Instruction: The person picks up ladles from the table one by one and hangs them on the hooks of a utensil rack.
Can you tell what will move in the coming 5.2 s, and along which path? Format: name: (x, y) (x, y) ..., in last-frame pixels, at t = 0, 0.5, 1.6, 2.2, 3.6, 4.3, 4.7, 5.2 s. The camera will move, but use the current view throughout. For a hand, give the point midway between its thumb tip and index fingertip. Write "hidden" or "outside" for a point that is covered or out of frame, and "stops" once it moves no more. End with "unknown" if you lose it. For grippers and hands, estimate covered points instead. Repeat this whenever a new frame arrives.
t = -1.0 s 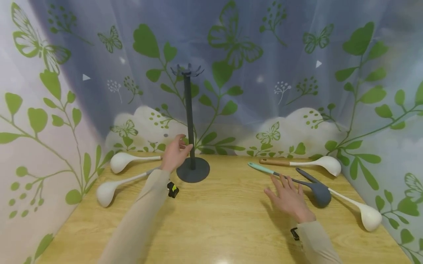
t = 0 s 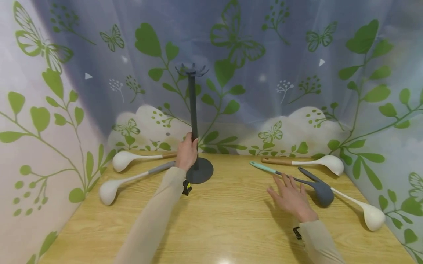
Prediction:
dark gray utensil rack: (194, 129) (203, 133) (221, 143) (226, 144) (230, 145) stops
dark ladle with mint handle: (295, 179) (295, 179) (293, 179) (290, 173) (270, 145) (265, 136) (264, 132) (261, 126)
left hand: (198, 137) (206, 143) (222, 157) (226, 158) (231, 140) (221, 98) (227, 86) (240, 84)

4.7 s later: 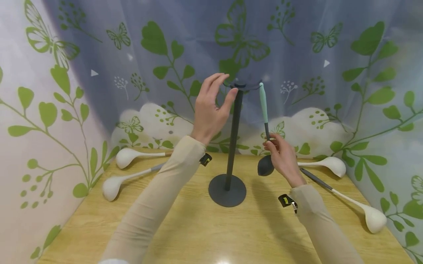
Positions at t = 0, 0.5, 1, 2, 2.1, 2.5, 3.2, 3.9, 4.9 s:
dark ladle with mint handle: (267, 132) (265, 126) (262, 121) (259, 120) (259, 119) (260, 120) (256, 123) (247, 126) (244, 126)
left hand: (232, 85) (244, 84) (242, 81) (241, 81) (241, 81) (241, 81) (241, 81) (240, 82) (243, 85)
right hand: (263, 138) (261, 134) (257, 130) (256, 126) (256, 126) (257, 125) (252, 129) (244, 135) (240, 137)

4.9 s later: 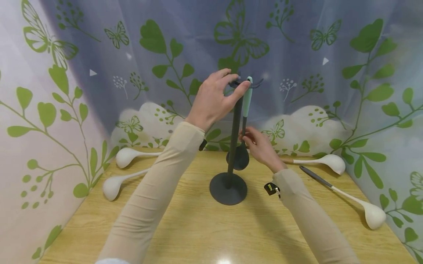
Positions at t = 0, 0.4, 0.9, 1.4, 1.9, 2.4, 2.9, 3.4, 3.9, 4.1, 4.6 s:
right hand: (240, 135) (239, 136) (241, 136) (242, 137) (248, 139) (259, 142) (270, 150) (281, 156) (293, 163) (298, 166) (317, 177)

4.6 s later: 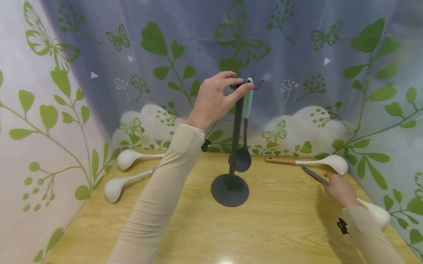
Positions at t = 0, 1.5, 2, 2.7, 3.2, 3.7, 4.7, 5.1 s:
white ladle with dark gray handle: (344, 194) (343, 194) (338, 193) (318, 181) (312, 175) (306, 169) (301, 159) (299, 156)
right hand: (319, 177) (341, 192) (336, 190) (317, 181) (310, 176) (305, 169) (300, 160) (297, 156)

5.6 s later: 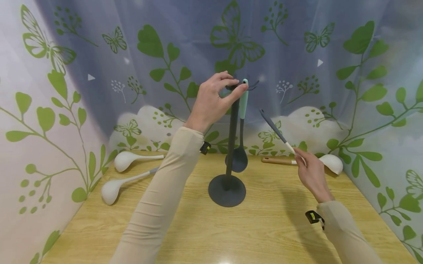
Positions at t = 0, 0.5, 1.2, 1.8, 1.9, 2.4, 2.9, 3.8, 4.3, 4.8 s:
white ladle with dark gray handle: (291, 150) (293, 141) (286, 134) (283, 131) (283, 130) (281, 131) (281, 130) (270, 135) (261, 137) (258, 135)
right hand: (291, 150) (292, 145) (285, 137) (281, 135) (282, 135) (280, 135) (281, 133) (269, 140) (259, 145) (255, 143)

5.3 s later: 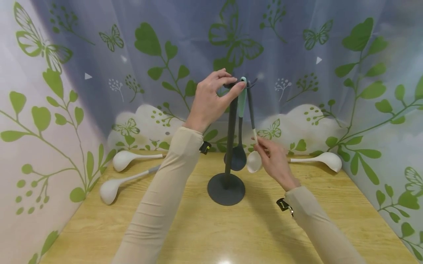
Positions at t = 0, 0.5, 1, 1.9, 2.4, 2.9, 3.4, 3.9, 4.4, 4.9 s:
white ladle with wooden handle: (303, 160) (303, 160) (303, 160) (303, 160) (303, 160) (303, 160) (303, 160) (303, 161) (304, 165) (307, 169)
right hand: (252, 141) (252, 142) (257, 139) (265, 148) (282, 158) (289, 161) (291, 160) (294, 161) (293, 166) (297, 169)

